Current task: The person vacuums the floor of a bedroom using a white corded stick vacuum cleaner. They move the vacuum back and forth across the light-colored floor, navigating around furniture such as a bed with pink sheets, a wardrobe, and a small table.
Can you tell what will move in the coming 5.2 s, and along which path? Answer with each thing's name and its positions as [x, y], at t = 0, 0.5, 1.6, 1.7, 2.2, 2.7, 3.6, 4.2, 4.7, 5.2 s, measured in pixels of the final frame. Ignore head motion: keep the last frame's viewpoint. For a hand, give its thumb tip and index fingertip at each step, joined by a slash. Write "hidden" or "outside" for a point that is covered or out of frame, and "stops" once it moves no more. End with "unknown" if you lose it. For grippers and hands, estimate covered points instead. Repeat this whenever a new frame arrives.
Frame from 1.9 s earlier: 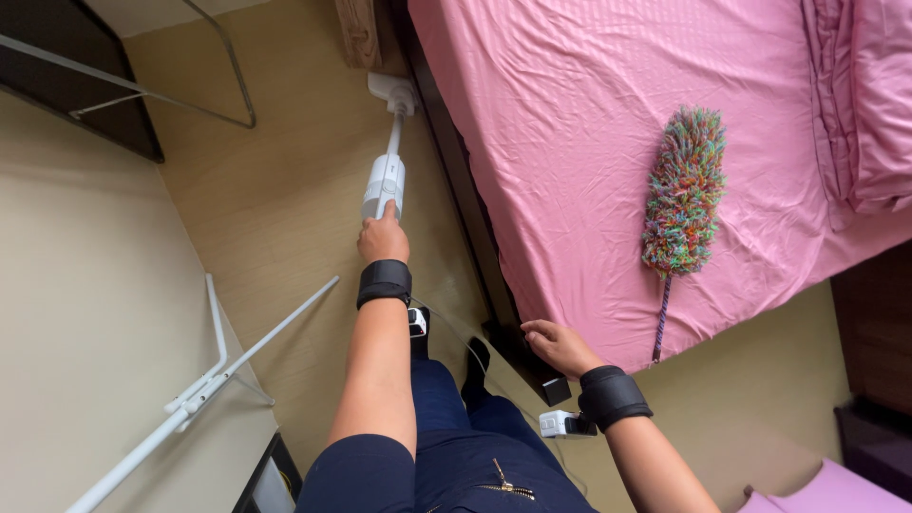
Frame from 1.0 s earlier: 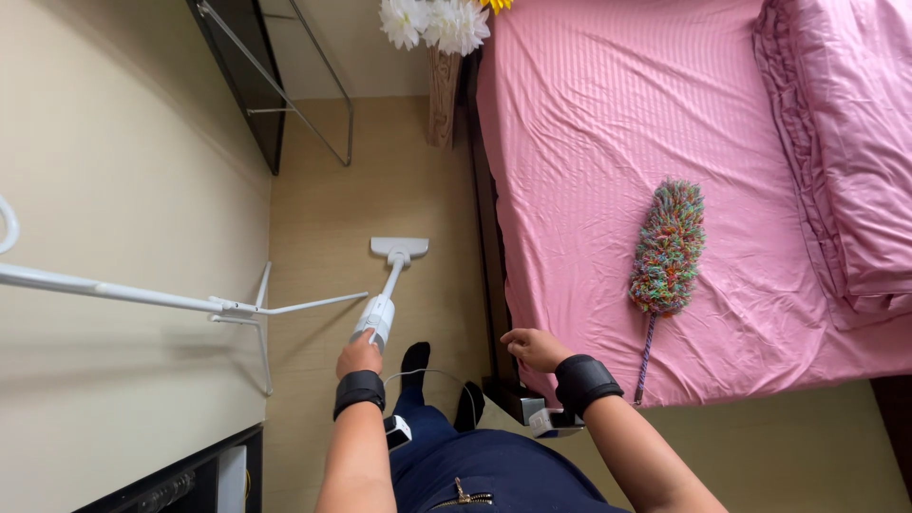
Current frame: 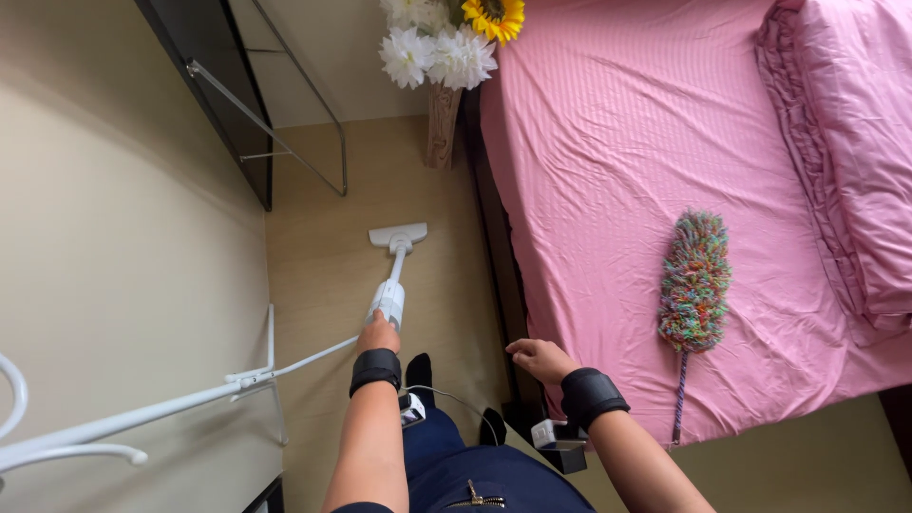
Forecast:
white corded stick vacuum cleaner: [392, 288] [383, 257] [359, 128] [360, 120] [365, 87] [355, 125] [388, 283] [366, 238] [365, 171] [365, 149]
left hand: [390, 323]/[378, 311] [379, 287]/[371, 279] [352, 164]/[344, 153] [353, 154]/[345, 143] [357, 118]/[350, 108] [348, 162]/[346, 152] [372, 311]/[366, 314] [353, 264]/[343, 265] [355, 197]/[342, 196] [356, 178]/[343, 176]
right hand: [517, 354]/[510, 349] [490, 338]/[485, 333] [451, 191]/[446, 192] [450, 185]/[446, 186] [452, 180]/[446, 182] [452, 185]/[448, 186] [467, 263]/[462, 263] [466, 236]/[463, 238] [479, 203]/[474, 206] [479, 197]/[474, 201]

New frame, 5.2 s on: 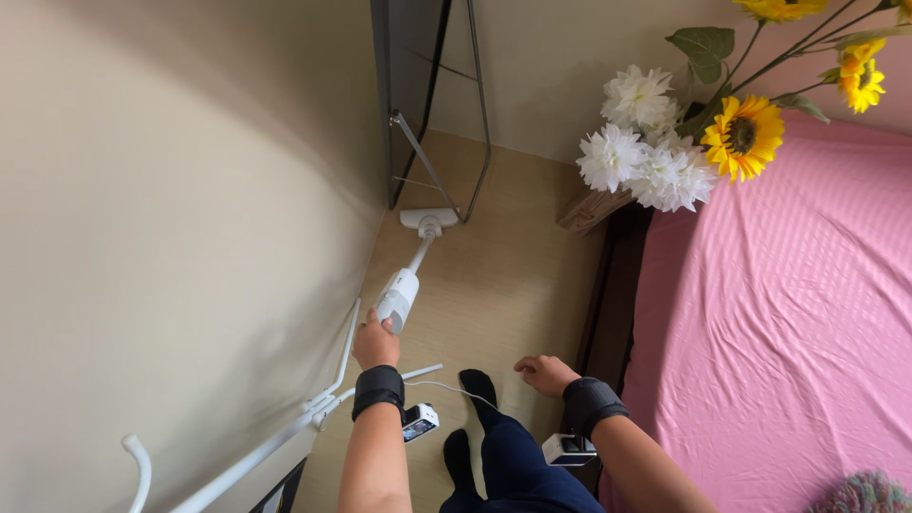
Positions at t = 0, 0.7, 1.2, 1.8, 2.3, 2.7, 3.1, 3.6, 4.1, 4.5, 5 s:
white corded stick vacuum cleaner: [405, 281] [408, 220] [409, 228] [377, 332] [369, 367] [402, 426] [443, 495] outside outside outside outside
left hand: [387, 320]/[373, 309] [394, 271]/[382, 251] [400, 283]/[388, 261] [368, 375]/[358, 358] [367, 400]/[354, 386] [401, 456]/[385, 442] outside/[426, 510] outside outside outside outside
right hand: [524, 372]/[517, 367] [515, 374]/[509, 369] [509, 374]/[503, 369] [496, 424]/[491, 417] [489, 483]/[484, 471] outside outside outside outside outside outside

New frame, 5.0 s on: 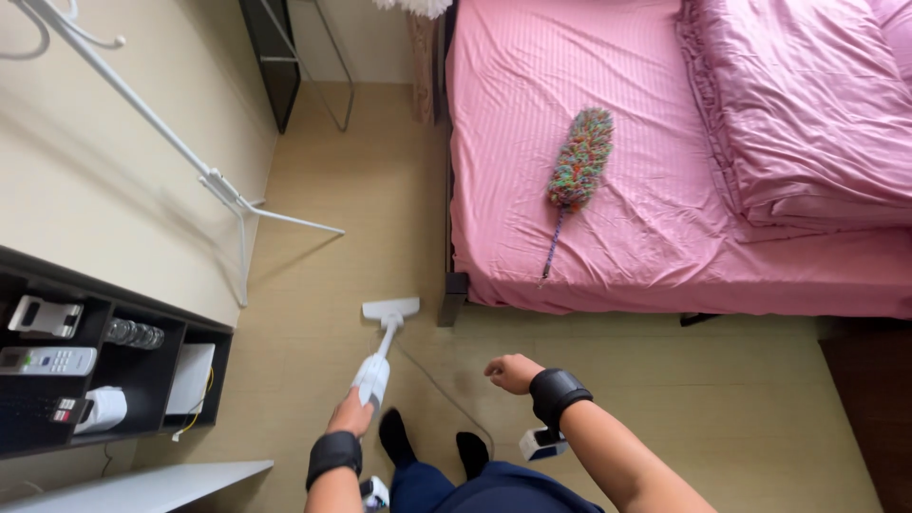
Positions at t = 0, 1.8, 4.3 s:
white corded stick vacuum cleaner: [376, 366] outside [466, 507]
left hand: [370, 402]/[357, 385] outside outside
right hand: [492, 378]/[485, 373] outside outside

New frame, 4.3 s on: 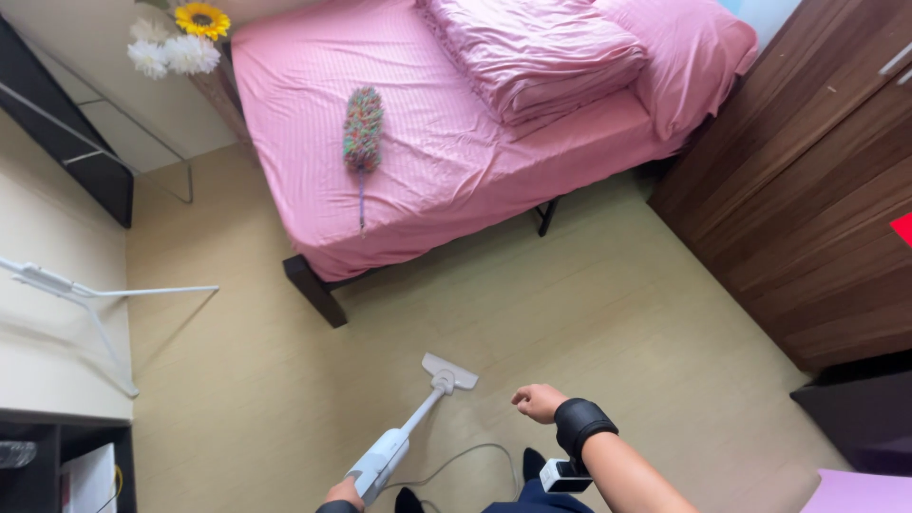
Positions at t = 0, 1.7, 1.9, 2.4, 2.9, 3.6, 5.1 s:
white corded stick vacuum cleaner: [393, 443] [510, 369] [539, 346] [585, 340] [628, 314] [716, 303] [767, 345]
left hand: [363, 501]/[356, 473] [484, 400]/[479, 376] [519, 389]/[503, 368] [576, 385]/[556, 364] [622, 343]/[605, 323] [729, 328]/[701, 304] [735, 354]/[735, 343]
right hand: [520, 402]/[513, 399] [657, 369]/[647, 366] [674, 346]/[664, 343] [712, 325]/[698, 323] [732, 312]/[718, 311] [760, 337]/[737, 305] [822, 379]/[795, 357]

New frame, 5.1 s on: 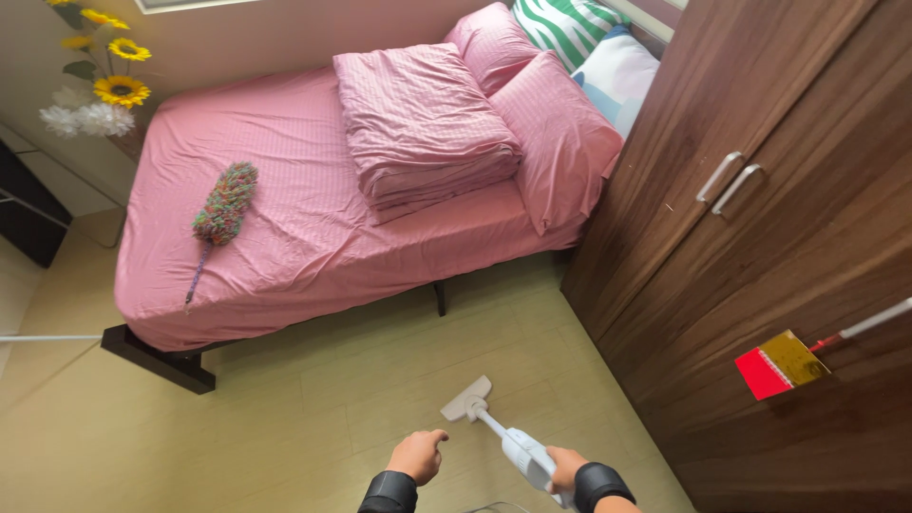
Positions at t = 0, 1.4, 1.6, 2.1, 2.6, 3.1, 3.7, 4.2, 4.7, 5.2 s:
white corded stick vacuum cleaner: [517, 443] [522, 482] [507, 456] [487, 398] [489, 363] [520, 410] [491, 467] [487, 421] [505, 382] [512, 353]
left hand: [435, 451]/[445, 438] [402, 468]/[414, 458] [373, 462]/[387, 451] [365, 440]/[376, 431] [426, 395]/[435, 386] [419, 432]/[430, 424] [386, 488]/[400, 478] [374, 476]/[388, 467] [412, 446]/[427, 439] [436, 425]/[445, 417]
right hand: [553, 491]/[544, 461] outside [537, 511]/[537, 496] [510, 444]/[511, 407] [507, 392]/[500, 367] [547, 445]/[539, 417] outside/[510, 480] [482, 445]/[490, 430] [505, 415]/[516, 395] [515, 388]/[520, 366]

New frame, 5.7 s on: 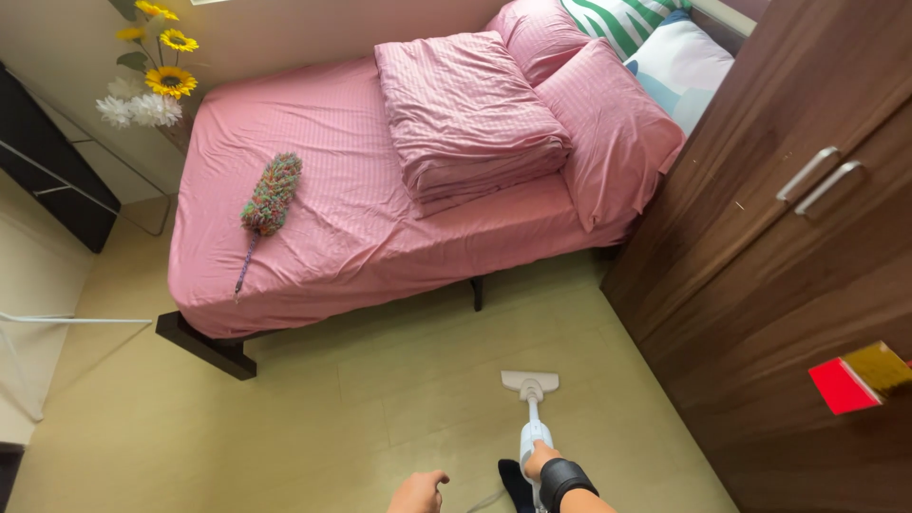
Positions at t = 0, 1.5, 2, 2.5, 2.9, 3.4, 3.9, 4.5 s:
white corded stick vacuum cleaner: [536, 432] [557, 334] [552, 283] [579, 343] [597, 411] [580, 342] [546, 291] [546, 269]
left hand: [429, 493]/[445, 479] [485, 413]/[489, 401] unknown
right hand: [530, 463]/[536, 442] [557, 375]/[564, 349] [566, 324]/[560, 298] [608, 385]/[596, 357] [624, 442]/[623, 422] [606, 388]/[602, 357] [561, 332]/[559, 303] [562, 300]/[552, 287]

